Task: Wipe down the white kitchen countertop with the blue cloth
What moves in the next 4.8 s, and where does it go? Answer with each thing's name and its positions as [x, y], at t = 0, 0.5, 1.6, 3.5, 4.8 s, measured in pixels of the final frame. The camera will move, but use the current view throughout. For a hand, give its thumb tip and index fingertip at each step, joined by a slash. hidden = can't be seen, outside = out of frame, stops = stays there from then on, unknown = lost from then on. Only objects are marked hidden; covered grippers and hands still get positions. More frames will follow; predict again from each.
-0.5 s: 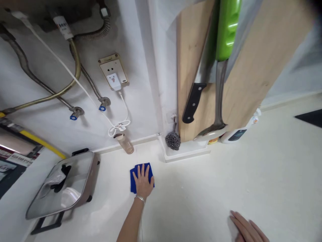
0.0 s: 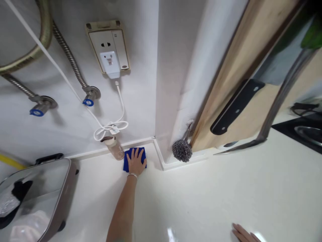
blue cloth: [135, 159] [137, 167] [227, 228] [227, 188] [227, 158]
left hand: [145, 159]/[143, 149] [146, 166]/[144, 156] [167, 216]/[158, 199] [151, 219]/[140, 205] [151, 217]/[141, 205]

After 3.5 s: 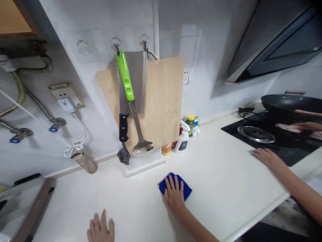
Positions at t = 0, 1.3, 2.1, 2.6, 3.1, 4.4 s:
blue cloth: [175, 188] [181, 162] [163, 212] [199, 236] outside outside
left hand: [108, 223]/[103, 213] [110, 222]/[104, 213] [111, 225]/[105, 215] [113, 224]/[106, 214] [113, 226]/[107, 214] outside
right hand: [167, 191]/[166, 178] [175, 162]/[175, 155] [156, 218]/[152, 201] [193, 241]/[183, 220] outside/[147, 239] outside

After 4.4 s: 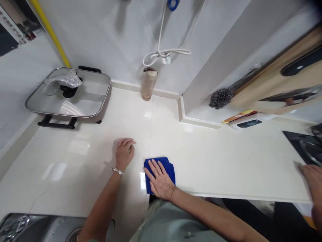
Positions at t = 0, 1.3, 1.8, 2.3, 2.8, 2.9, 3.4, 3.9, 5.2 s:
blue cloth: [159, 175] [162, 156] [155, 124] [158, 107] [162, 112] [166, 118] [186, 152] [193, 157] [170, 120]
left hand: [132, 146]/[137, 143] [130, 144]/[134, 141] [130, 145]/[133, 141] [130, 146]/[133, 141] [128, 145]/[132, 141] [129, 144]/[132, 141] [131, 143]/[133, 140] [188, 156]/[191, 151] [176, 120]/[176, 113]
right hand: [151, 185]/[145, 169] [151, 163]/[148, 149] [146, 128]/[146, 118] [151, 108]/[150, 100] [155, 113]/[154, 105] [159, 119]/[157, 111] [178, 154]/[174, 142] [218, 175]/[213, 167] [215, 177]/[214, 171]

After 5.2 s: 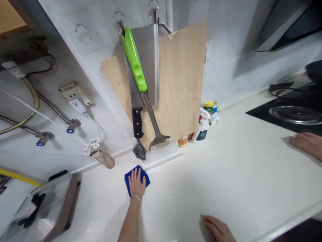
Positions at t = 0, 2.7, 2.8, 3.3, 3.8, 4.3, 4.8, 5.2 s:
blue cloth: [137, 181] [151, 197] [161, 202] [174, 211] [174, 211] [174, 220] [174, 211] [168, 189]
left hand: [143, 177]/[140, 169] [157, 194]/[156, 182] [167, 200]/[165, 187] [165, 212]/[161, 197] [161, 205]/[160, 204] [164, 221]/[164, 206] [161, 210]/[162, 209] [158, 198]/[160, 190]

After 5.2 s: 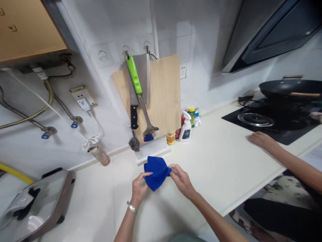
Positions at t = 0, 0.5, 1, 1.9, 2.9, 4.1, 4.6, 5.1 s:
blue cloth: [156, 172] [161, 189] [159, 184] [175, 160] [148, 186] [204, 150] [199, 133] [202, 136]
left hand: [149, 180]/[150, 175] [153, 202]/[155, 200] [141, 182]/[136, 177] [134, 182]/[127, 177] [130, 184]/[126, 179] unknown
right hand: [170, 172]/[167, 169] [171, 192]/[168, 190] [166, 186]/[159, 179] [169, 158]/[173, 152] [142, 194]/[138, 183] [198, 150]/[197, 143] [194, 133]/[194, 129] [197, 136]/[197, 132]

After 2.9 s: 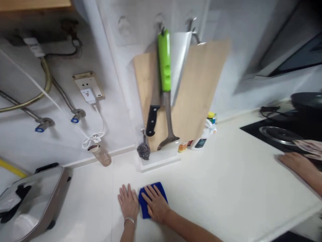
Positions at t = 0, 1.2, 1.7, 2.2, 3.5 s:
blue cloth: [153, 200] [220, 164] [213, 142] [218, 147] [218, 226]
right hand: [146, 210]/[141, 194] [213, 163]/[212, 154] [207, 141]/[207, 136] [211, 146]/[212, 141] [212, 230]/[202, 211]

